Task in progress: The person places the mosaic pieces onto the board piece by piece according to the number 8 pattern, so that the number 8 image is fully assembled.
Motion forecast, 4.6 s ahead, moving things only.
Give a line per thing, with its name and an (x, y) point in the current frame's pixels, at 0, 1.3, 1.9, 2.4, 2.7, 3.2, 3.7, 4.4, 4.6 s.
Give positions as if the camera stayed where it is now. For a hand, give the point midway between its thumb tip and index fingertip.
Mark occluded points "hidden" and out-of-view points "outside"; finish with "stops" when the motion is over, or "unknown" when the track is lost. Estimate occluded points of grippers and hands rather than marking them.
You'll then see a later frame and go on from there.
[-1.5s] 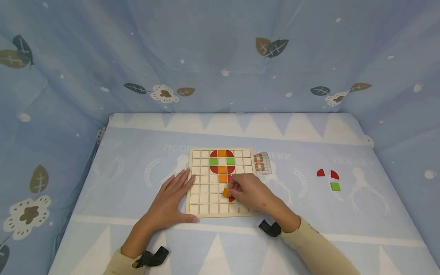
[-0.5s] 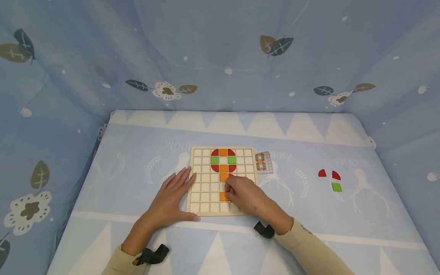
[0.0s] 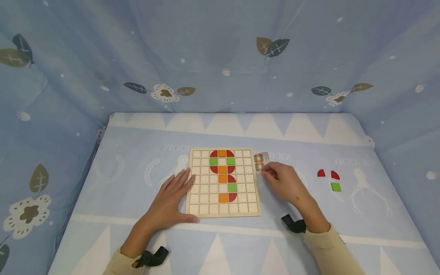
red quarter-circle tile: (321, 173) (322, 172) (320, 172) (315, 172) (293, 171) (234, 183) (213, 195) stops
right hand: (261, 174) (323, 176) (321, 176) (318, 174) (296, 173) (235, 184) (213, 195) (210, 199) (215, 198)

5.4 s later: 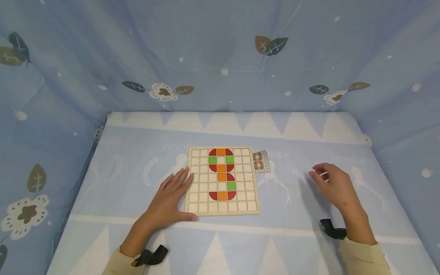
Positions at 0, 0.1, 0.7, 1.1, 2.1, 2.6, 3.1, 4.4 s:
green square tile: (333, 184) (332, 184) (331, 184) (328, 184) (266, 176) (218, 180) (213, 184) (213, 187)
right hand: (310, 172) (323, 175) (334, 188) (332, 188) (269, 176) (220, 179) (211, 183) (275, 160)

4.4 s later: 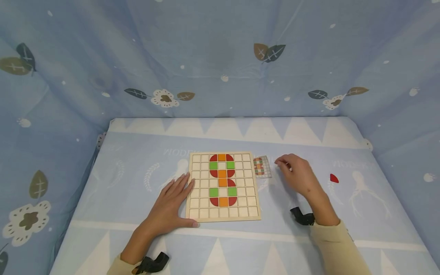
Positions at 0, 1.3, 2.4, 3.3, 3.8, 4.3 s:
red quarter-circle tile: (334, 179) (332, 176) (264, 160) (213, 182) stops
right hand: (275, 164) (334, 179) (265, 161) (210, 180) (209, 182) (240, 171)

